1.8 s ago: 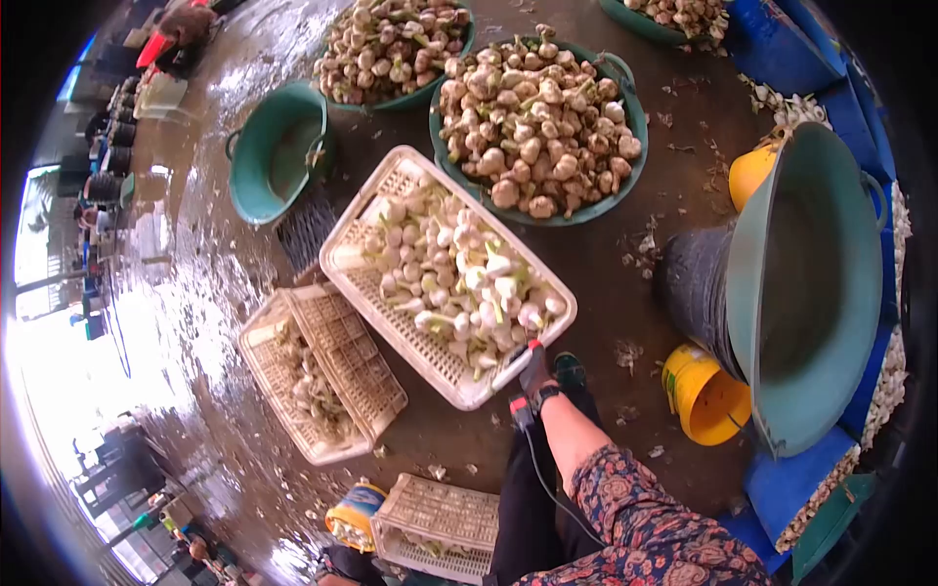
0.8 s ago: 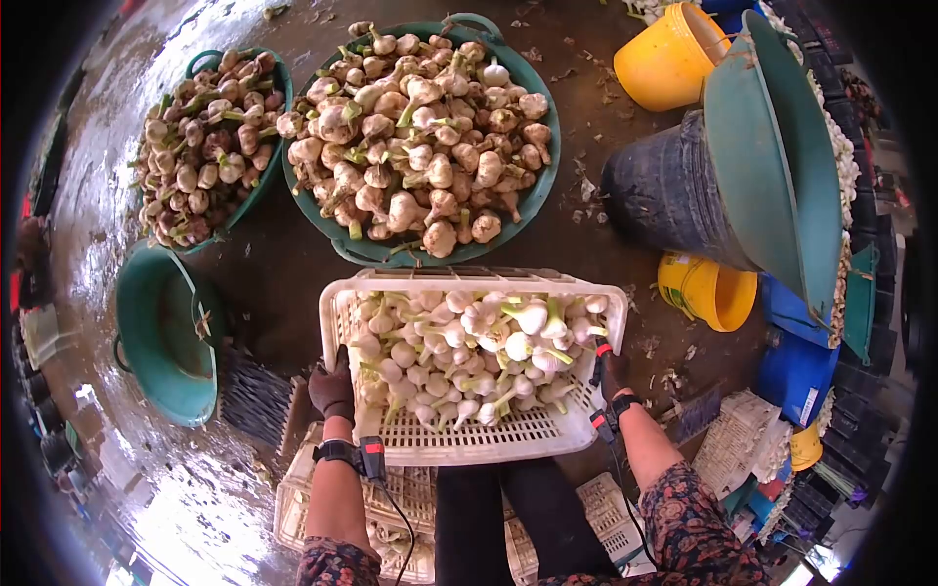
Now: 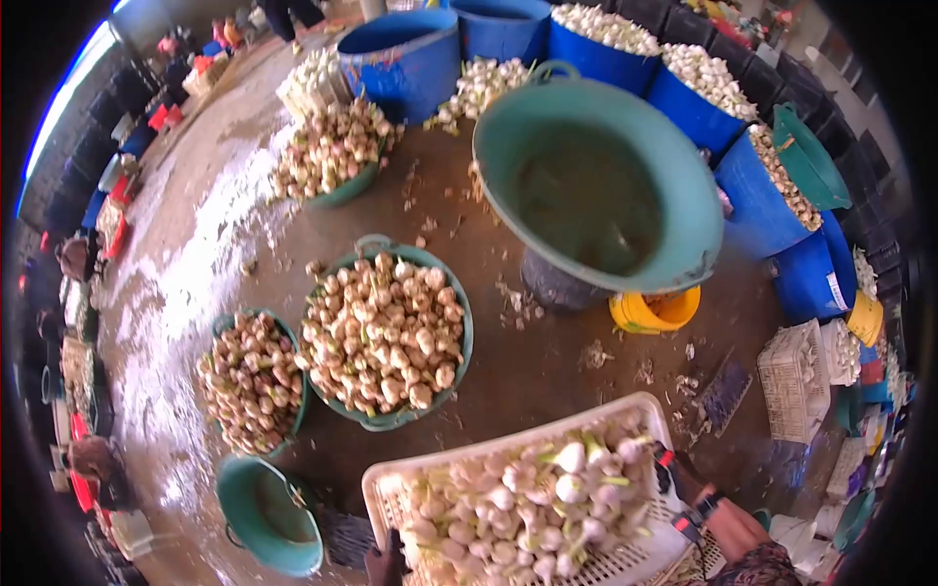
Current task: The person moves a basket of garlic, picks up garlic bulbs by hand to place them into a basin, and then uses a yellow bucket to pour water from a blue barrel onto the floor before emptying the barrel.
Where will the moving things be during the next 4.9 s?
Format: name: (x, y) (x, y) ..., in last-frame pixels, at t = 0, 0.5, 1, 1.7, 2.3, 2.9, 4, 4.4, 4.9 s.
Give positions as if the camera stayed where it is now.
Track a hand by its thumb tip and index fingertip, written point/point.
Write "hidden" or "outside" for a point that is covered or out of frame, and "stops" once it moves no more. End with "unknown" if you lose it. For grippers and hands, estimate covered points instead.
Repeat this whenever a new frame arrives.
white plastic basket of garlic: (525, 505) (447, 492) (287, 435) (333, 70) outside outside outside stops

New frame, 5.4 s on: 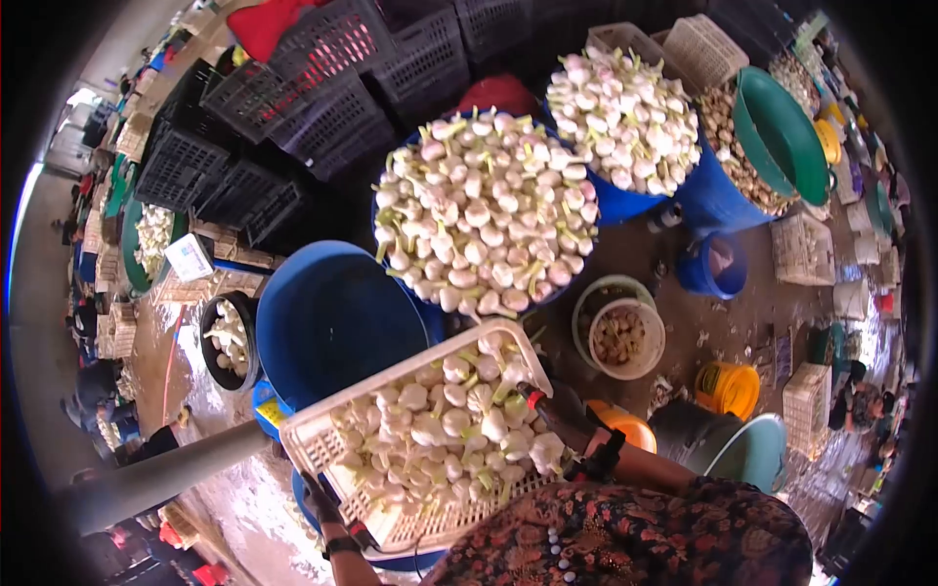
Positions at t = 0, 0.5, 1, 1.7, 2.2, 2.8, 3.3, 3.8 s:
white plastic basket of garlic: (432, 437) (445, 444) (450, 422) (466, 297) (408, 524) stops
left hand: (301, 470)/(315, 473) (319, 506)/(339, 509) (332, 532)/(350, 521) (330, 421)/(345, 428) (468, 556)/(473, 551) (623, 584)/(628, 575) outside outside/(695, 579)
right hand: (527, 385)/(532, 394) (499, 370)/(514, 382) (499, 367)/(512, 364) (493, 182)/(519, 170) (532, 426)/(530, 411) (452, 552)/(459, 541) outside (526, 582)/(523, 584)

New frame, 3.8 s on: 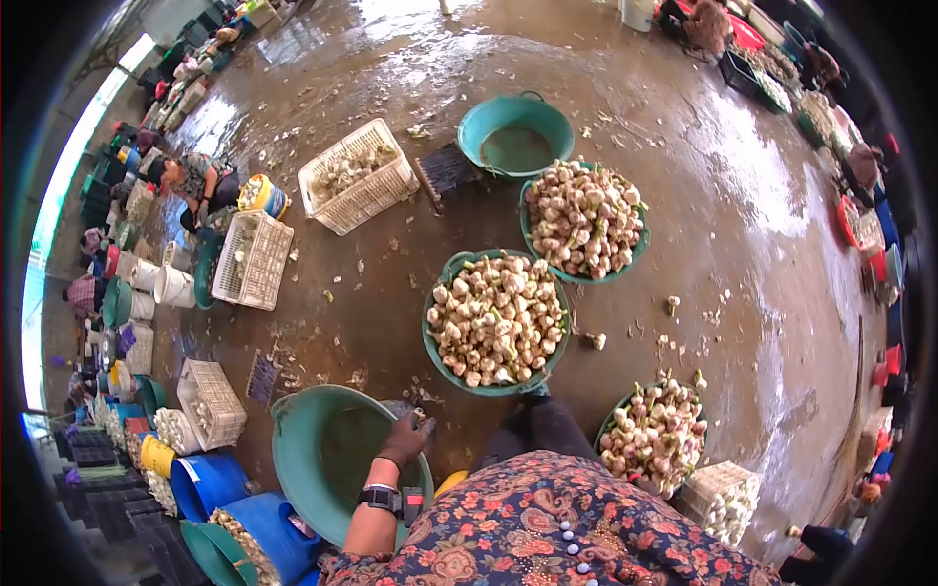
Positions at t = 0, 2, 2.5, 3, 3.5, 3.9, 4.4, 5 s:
green basin of garlic: (497, 321) (470, 316) (472, 308) (426, 310) stops
garlic bulb: (596, 340) (596, 340) (596, 340) (596, 340) (596, 340) (596, 340) (596, 340) (657, 308)
garlic bulb: hidden hidden (580, 347) (580, 347) (580, 347) (580, 347) (580, 347) (642, 348)
left hand: (431, 422)/(417, 413) (452, 265)/(456, 263) (427, 267)/(431, 266) (384, 250)/(389, 250) (453, 172)/(455, 168) (529, 178)/(532, 176) (625, 263)/(633, 261) (668, 318)/(673, 316)
right hand: (615, 493)/(623, 485) (435, 356)/(433, 356) (426, 355)/(424, 356) (366, 358)/(359, 353) (422, 306)/(418, 306) (495, 265)/(492, 278) (578, 324)/(568, 342) (642, 343)/(642, 351)

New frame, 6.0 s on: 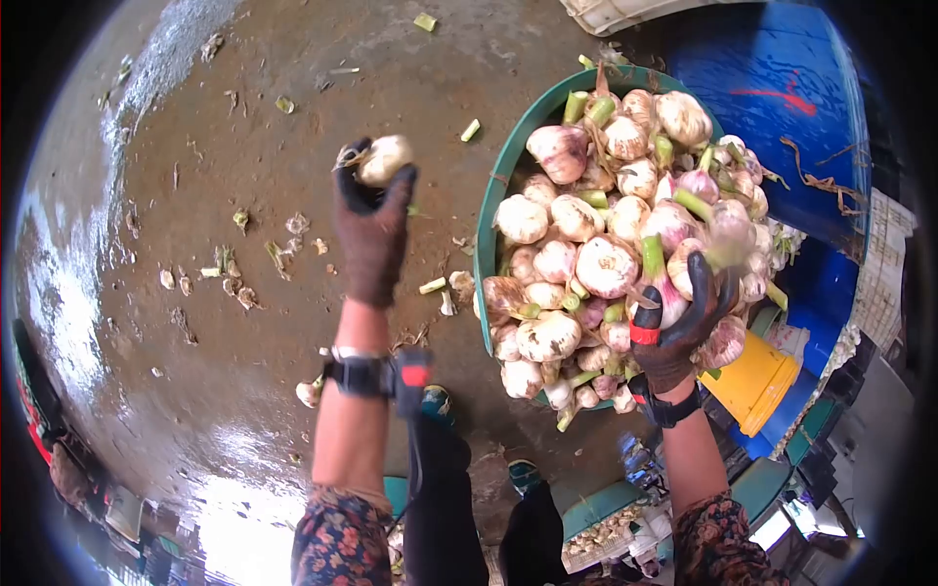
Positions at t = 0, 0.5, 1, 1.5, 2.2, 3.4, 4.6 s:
green basin heaped with pinkish garlic: (630, 242) (630, 242) (630, 242) (631, 257) (630, 292) (601, 438) (718, 397)
garlic bulb: (383, 158) (544, 5) stops
garlic bulb: (309, 393) (309, 393) (399, 345) hidden hidden hidden hidden
left hand: (420, 173)/(385, 142) (320, 303)/(281, 289) (423, 345)/(393, 322) (531, 245)/(522, 235) (411, 304)/(416, 281) (546, 509)/(543, 508) (295, 171)/(276, 181)
right hand: (648, 289)/(696, 255) (649, 291)/(699, 257) (658, 299)/(712, 265) (669, 408)/(675, 401) (680, 368)/(675, 361) (618, 495)/(619, 491) (655, 188)/(693, 197)

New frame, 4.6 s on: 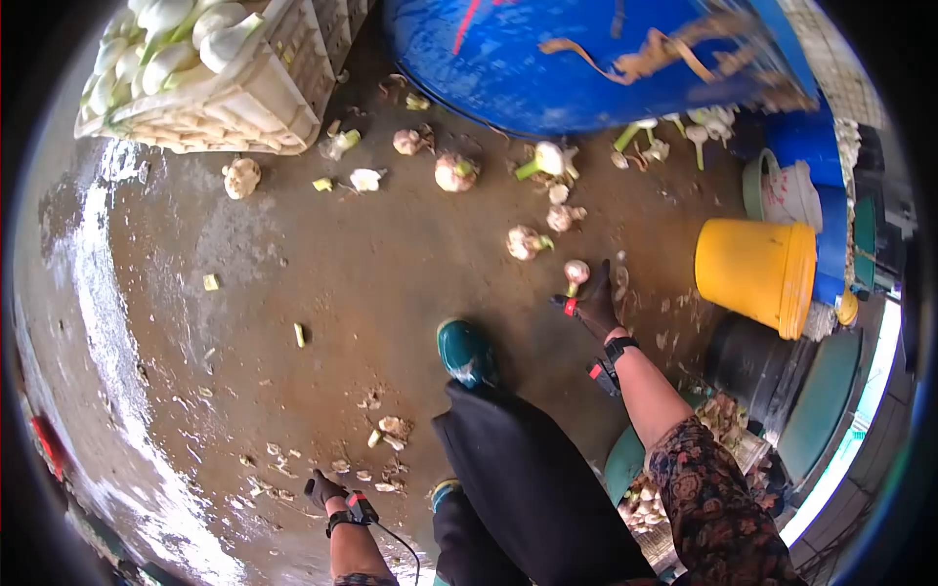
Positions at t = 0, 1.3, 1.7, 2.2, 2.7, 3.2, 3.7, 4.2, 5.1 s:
garlic bulb: (242, 177) (450, 141) (472, 159) (475, 118) (557, 241) (670, 509) outside (549, 580) (549, 551)
handful of garlic bulbs: (528, 234) (480, 189) (481, 218) (475, 174) (560, 297) (636, 529) outside hidden hidden
left hand: (317, 466)/(312, 471) (460, 136)/(438, 128) (488, 160)/(477, 152) (486, 116)/(480, 115) (573, 247)/(562, 236) (678, 520)/(671, 506) outside (555, 582)/(548, 577) (540, 509)/(546, 501)
right hand: (558, 298)/(607, 260) (498, 158)/(486, 161) (515, 176)/(490, 176) (502, 136)/(479, 131) (614, 255)/(601, 257) (670, 536)/(669, 528) outside (570, 580)/(566, 579) (564, 568)/(561, 563)

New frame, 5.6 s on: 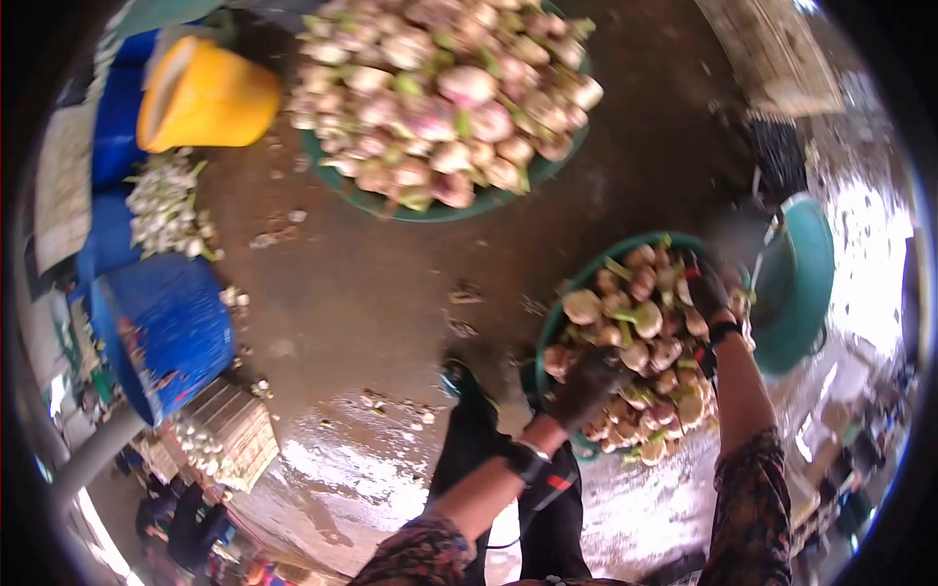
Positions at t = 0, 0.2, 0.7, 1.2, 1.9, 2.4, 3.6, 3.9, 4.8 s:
yellow bucket: (205, 97) (205, 97) (205, 97) (205, 97) (188, 94) (59, 253) (159, 310) (164, 322) (159, 334)
left hand: (618, 375)/(607, 348) (598, 388)/(577, 349) (308, 520)/(303, 515) (278, 523)/(272, 511) (113, 335)/(124, 341) unknown
right hand: (690, 272)/(689, 255) (697, 279)/(709, 263) (610, 481)/(628, 481) (376, 395)/(414, 395) (161, 113)/(163, 124) unknown

